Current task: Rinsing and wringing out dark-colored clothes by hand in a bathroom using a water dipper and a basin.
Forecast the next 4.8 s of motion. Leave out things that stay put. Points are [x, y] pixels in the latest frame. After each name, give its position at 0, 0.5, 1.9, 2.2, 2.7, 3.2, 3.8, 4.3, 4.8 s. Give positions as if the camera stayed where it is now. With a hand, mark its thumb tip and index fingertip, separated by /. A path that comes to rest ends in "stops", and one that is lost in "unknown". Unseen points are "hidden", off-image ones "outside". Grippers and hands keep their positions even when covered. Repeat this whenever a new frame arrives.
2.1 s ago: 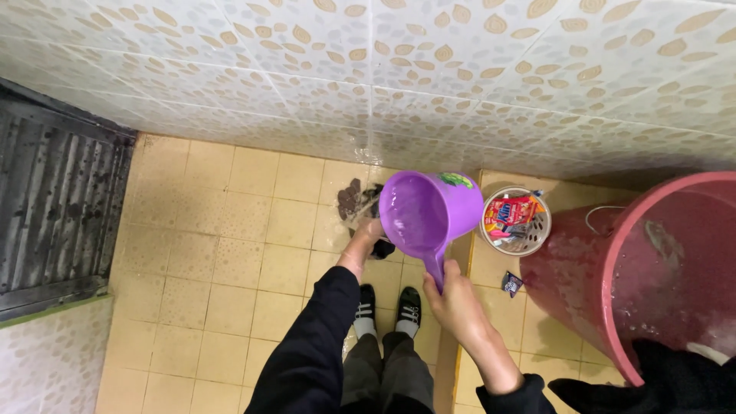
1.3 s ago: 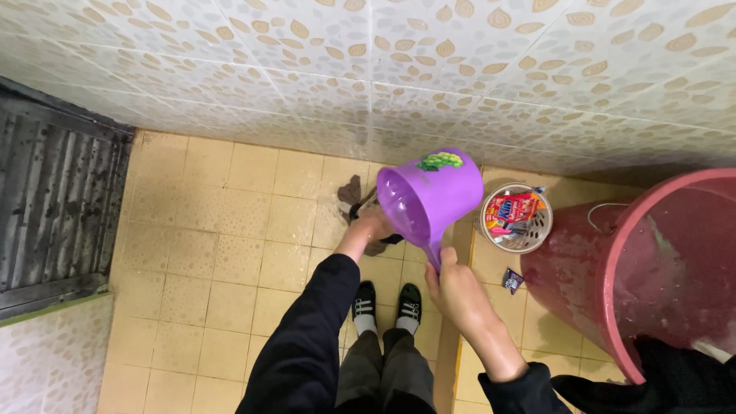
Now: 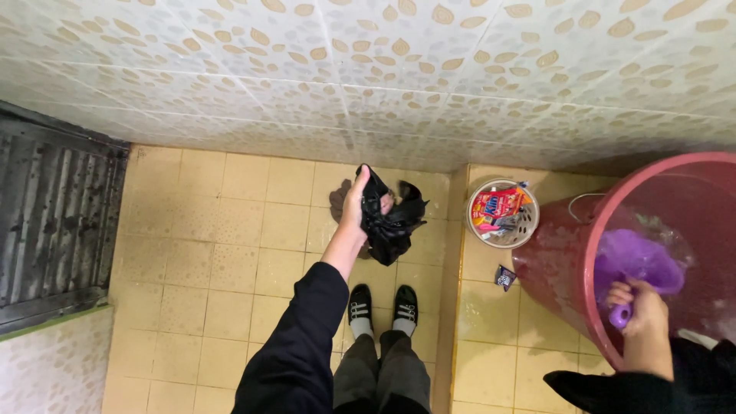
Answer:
purple plastic water dipper: [636, 267] [650, 256] [427, 194] [425, 177] [464, 182] outside stops
wet black garment: [389, 216] [385, 207] [385, 225] [386, 214] [392, 205] [398, 198] [357, 185] [315, 186] [341, 137]
left hand: [369, 162]/[379, 200] [360, 156]/[380, 180] [399, 219]/[393, 208] [398, 214]/[385, 205] [397, 193]/[389, 194] [416, 140]/[399, 147] [301, 155]/[277, 135] [291, 145]/[263, 161] [351, 134]/[337, 124]
right hand: [613, 281]/[625, 288] [616, 320]/[619, 332] [427, 262]/[441, 259] [424, 254]/[438, 252] [452, 266]/[462, 259] [432, 258]/[490, 192] [384, 185]/[385, 148] [314, 260]/[362, 151] [347, 180]/[357, 159]

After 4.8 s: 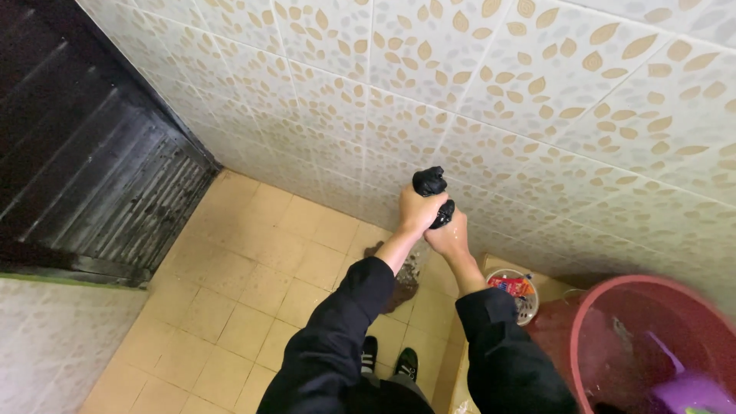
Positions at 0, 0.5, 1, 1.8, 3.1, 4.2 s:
wet black garment: [434, 197] [440, 196] [432, 210] [447, 204] [452, 286] [427, 299]
left hand: [445, 196]/[435, 188] [460, 191]/[449, 178] [458, 195]/[449, 199] [461, 201]/[449, 187] [467, 291]/[449, 238] [434, 304]/[438, 285]
right hand: [427, 223]/[435, 213] [430, 218]/[435, 209] [435, 236]/[422, 217] [444, 222]/[463, 188] [453, 236]/[460, 224] [495, 268]/[486, 254]

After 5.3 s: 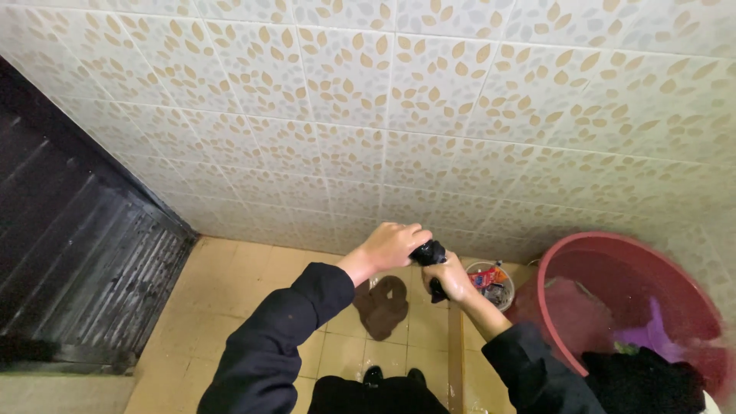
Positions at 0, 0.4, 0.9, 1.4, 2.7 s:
wet black garment: [429, 258] [417, 246] [398, 253] [416, 266] [388, 268]
left hand: [408, 252]/[425, 238] [409, 261]/[406, 219] [410, 230]/[394, 221] [432, 235]/[413, 247] [354, 237]/[414, 264]
right hand: [423, 280]/[426, 276] [416, 265]/[428, 250] [385, 289]/[413, 227] [442, 246]/[423, 255] [447, 283]/[452, 244]

